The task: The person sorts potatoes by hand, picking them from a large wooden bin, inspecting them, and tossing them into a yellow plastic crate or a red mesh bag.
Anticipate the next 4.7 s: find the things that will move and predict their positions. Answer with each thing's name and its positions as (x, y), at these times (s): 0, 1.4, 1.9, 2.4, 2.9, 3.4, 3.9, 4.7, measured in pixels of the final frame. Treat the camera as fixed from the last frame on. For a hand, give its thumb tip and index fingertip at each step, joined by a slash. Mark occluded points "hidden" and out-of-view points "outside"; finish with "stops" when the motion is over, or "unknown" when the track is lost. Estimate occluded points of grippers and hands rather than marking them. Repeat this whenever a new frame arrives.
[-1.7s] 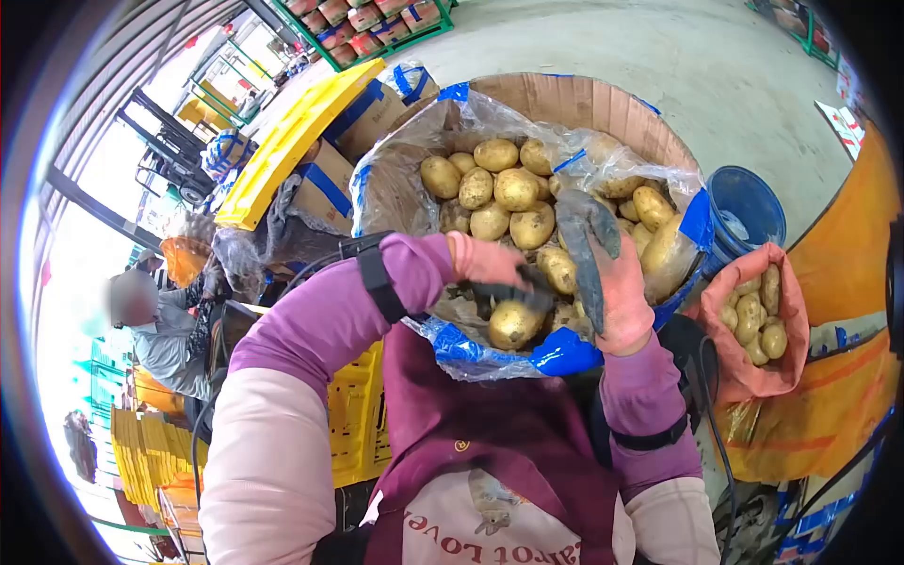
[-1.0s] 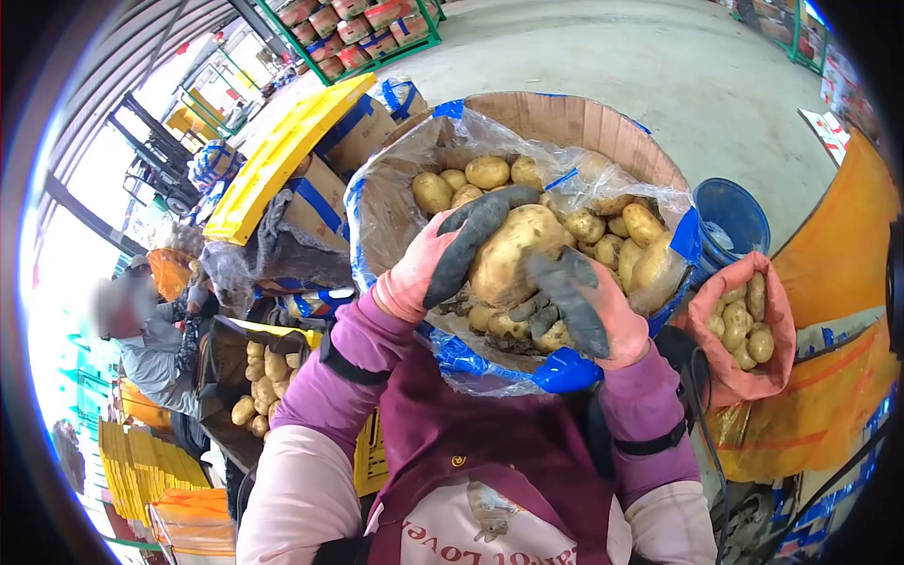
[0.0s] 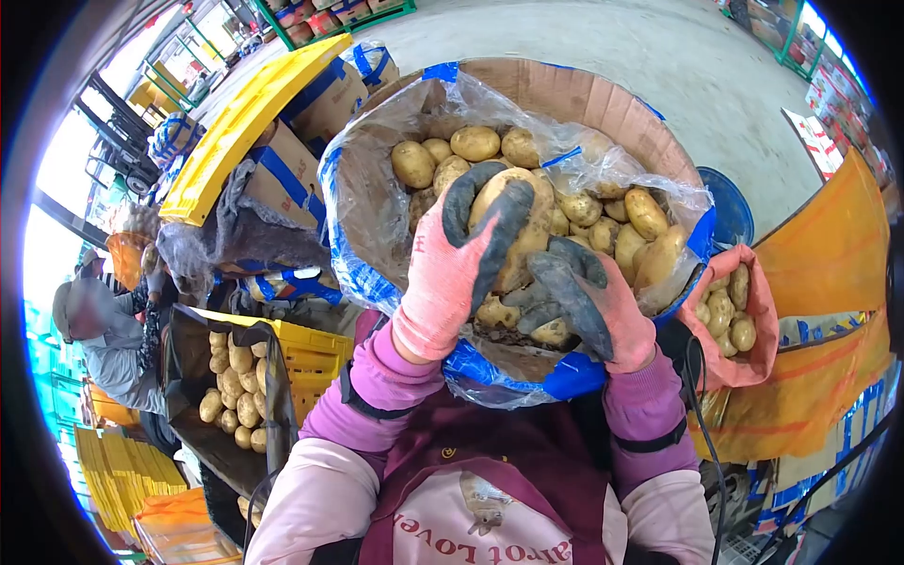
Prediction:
large oblong potato: (511, 226) (508, 221) (561, 241) (585, 230) (563, 243) (510, 283) (213, 376) hidden
left hand: (517, 210)/(510, 178) (485, 205)/(500, 174) (513, 226)/(507, 180) (518, 217)/(521, 192) (487, 179)/(499, 163) (487, 318)/(523, 242) (239, 370)/(217, 361) (472, 199)/(457, 173)
right hand: (566, 271)/(539, 253) (529, 295)/(545, 241) (592, 254)/(545, 233) (654, 223)/(570, 199) (540, 329)/(577, 201) (565, 278)/(555, 230) (584, 241)/(572, 223) (563, 268)/(559, 227)

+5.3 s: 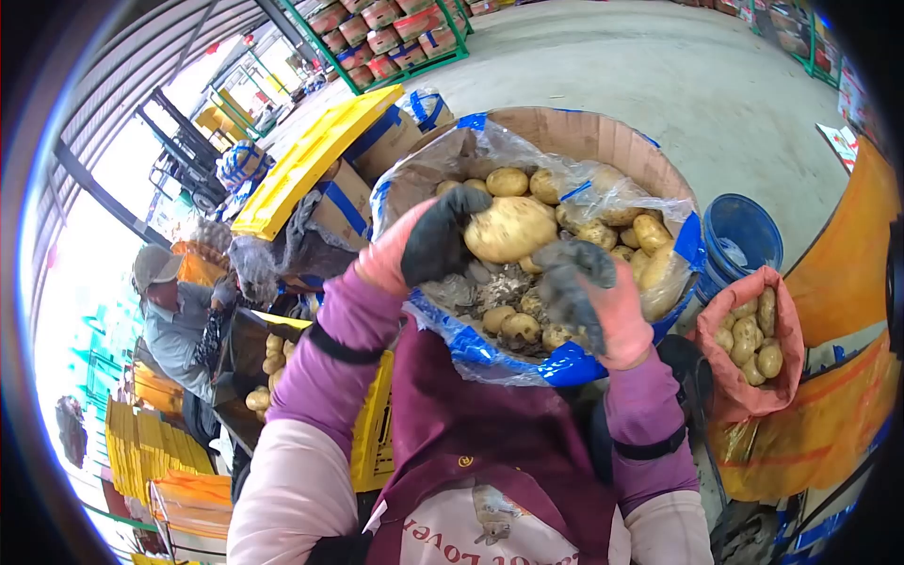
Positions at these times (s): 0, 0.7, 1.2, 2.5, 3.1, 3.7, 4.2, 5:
dirt-speckled potato: (510, 229) (516, 271) (513, 260) hidden hidden hidden hidden hidden
smooth round potato: (526, 214) (526, 214) (526, 214) hidden (528, 216) (545, 233) (545, 269) (338, 285)
left hand: (477, 218)/(502, 209) (475, 262)/(492, 240) (489, 257)/(504, 229) (142, 448)/(141, 436) (540, 222)/(516, 192) (552, 271)/(542, 183) (511, 310)/(510, 232) (353, 331)/(326, 300)
right hand: (558, 263)/(543, 260) (544, 286)/(531, 258) (524, 307)/(539, 229) (596, 245)/(589, 236) (573, 258)/(567, 244) (581, 280)/(568, 232) (546, 307)/(578, 251) (561, 252)/(557, 232)

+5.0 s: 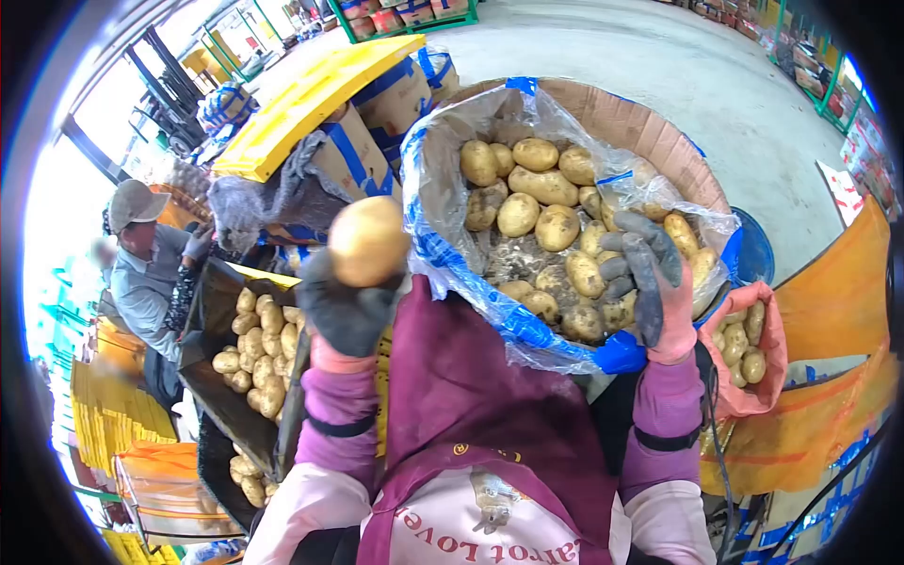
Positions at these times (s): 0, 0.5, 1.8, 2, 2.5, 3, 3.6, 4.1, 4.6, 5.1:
oval potato with dirt patch: hidden hidden (613, 250) (611, 254) (598, 243) (580, 271) (581, 265) (285, 274) hidden hidden
left hand: (385, 300)/(351, 259) (287, 222)/(290, 208) (617, 299)/(602, 210) (613, 294)/(595, 209) (593, 277)/(573, 203) (584, 318)/(561, 232) (565, 306)/(574, 230) (286, 284)/(268, 255) (378, 162)/(373, 133) (535, 178)/(540, 138)
right hand: (635, 242)/(623, 220) (611, 256)/(603, 232) (625, 297)/(639, 231) (600, 307)/(639, 237) (615, 293)/(628, 206) (628, 270)/(605, 221) (611, 290)/(602, 253) (616, 255)/(597, 248) (635, 259)/(620, 241) (610, 275)/(607, 258)

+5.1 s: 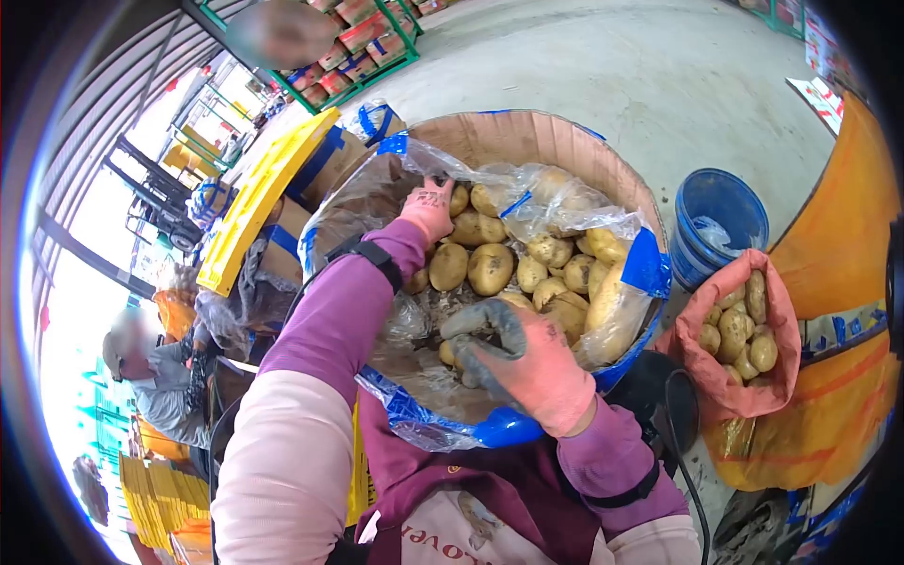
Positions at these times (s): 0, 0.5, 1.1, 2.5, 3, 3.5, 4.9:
large oval yellow potato: (451, 196) (524, 244) (580, 290) (498, 269) (448, 307) (436, 301) (254, 447)
left hand: (450, 227)/(446, 182) (437, 208)/(456, 209) (581, 325)/(599, 275) (470, 241)/(514, 239) (441, 354)/(386, 238) (378, 263)/(379, 224) (260, 435)/(254, 433)
right hand: (462, 348)/(462, 328) (472, 320)/(462, 313) (466, 383)/(475, 369) (456, 384)/(470, 360) (514, 341)/(498, 282) (454, 369)/(477, 259) (492, 297)/(480, 277)

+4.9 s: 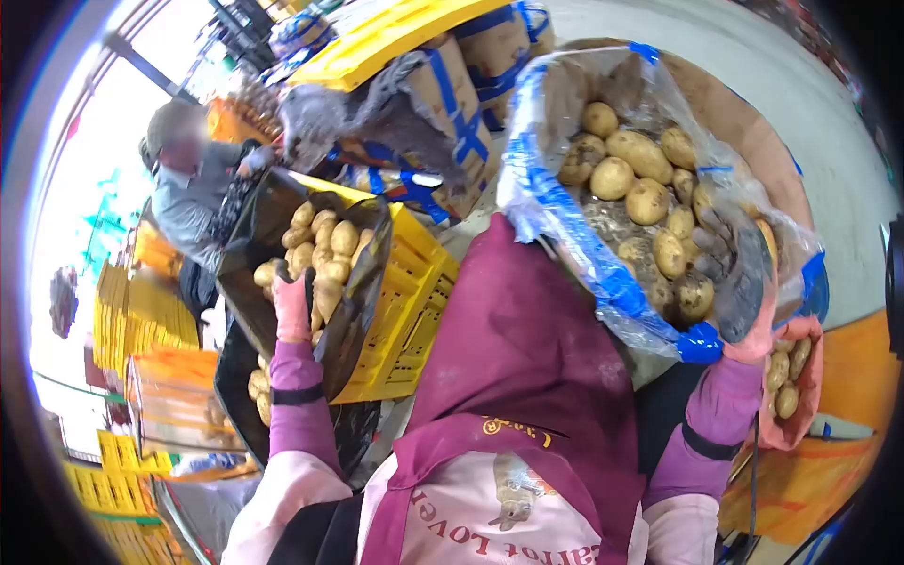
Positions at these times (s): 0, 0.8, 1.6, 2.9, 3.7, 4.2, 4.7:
smudged oval potato: hidden (676, 225) (717, 232) (320, 239) hidden hidden hidden
pale egg-shaped potato: (612, 178) (612, 178) (612, 178) (612, 178) (611, 168) (752, 233) (720, 228)
left hand: (303, 266)/(295, 261) (661, 252)/(686, 236) (688, 276)/(694, 188) (287, 205)/(295, 185) (626, 208)/(629, 182) (705, 274)/(792, 212) (703, 261)/(693, 167)
right hand: (747, 229)/(721, 207) (766, 243)/(768, 214) (737, 276)/(742, 208) (747, 231)/(736, 208) (760, 239)/(754, 207) (747, 262)/(728, 218) (724, 276)/(740, 197)

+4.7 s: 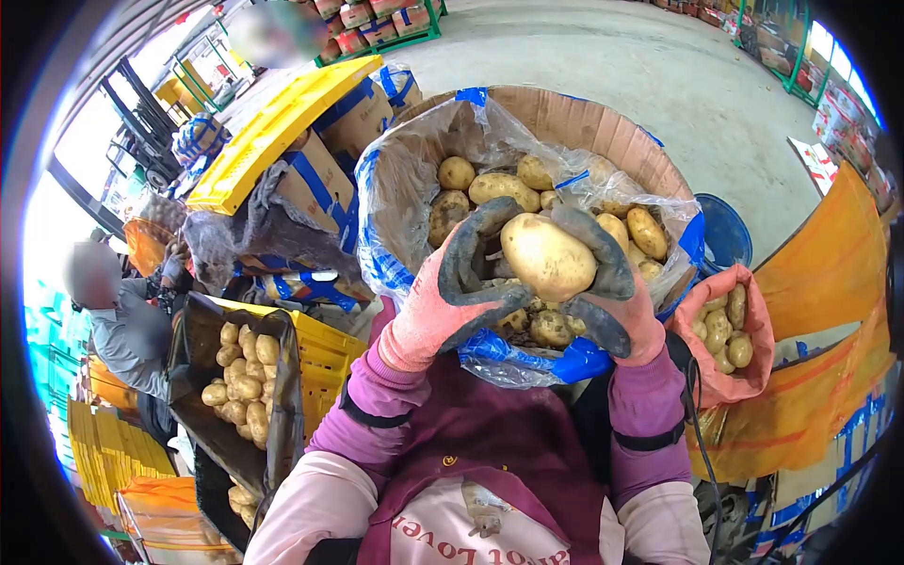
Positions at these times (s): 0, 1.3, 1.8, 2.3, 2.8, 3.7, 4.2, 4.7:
pale egg-shaped potato: (547, 256) (211, 324) hidden hidden hidden hidden hidden hidden
plump golden potato: (547, 237) (547, 237) (543, 232) (567, 199) (560, 255) (570, 233) (560, 234) (396, 197)
left hand: (531, 296)/(508, 207) (210, 337)/(198, 309) (535, 239)/(518, 208) (545, 222)/(548, 181) (551, 247)/(548, 199) (553, 268)/(554, 209) (527, 243)/(563, 225) (376, 182)/(415, 151)
right hand: (564, 299)/(566, 214) (591, 246)/(583, 214) (661, 241)/(656, 202) (643, 245)/(656, 210) (593, 289)/(572, 238) (570, 283)/(604, 196) (607, 238)/(603, 209) (602, 247)/(589, 220)

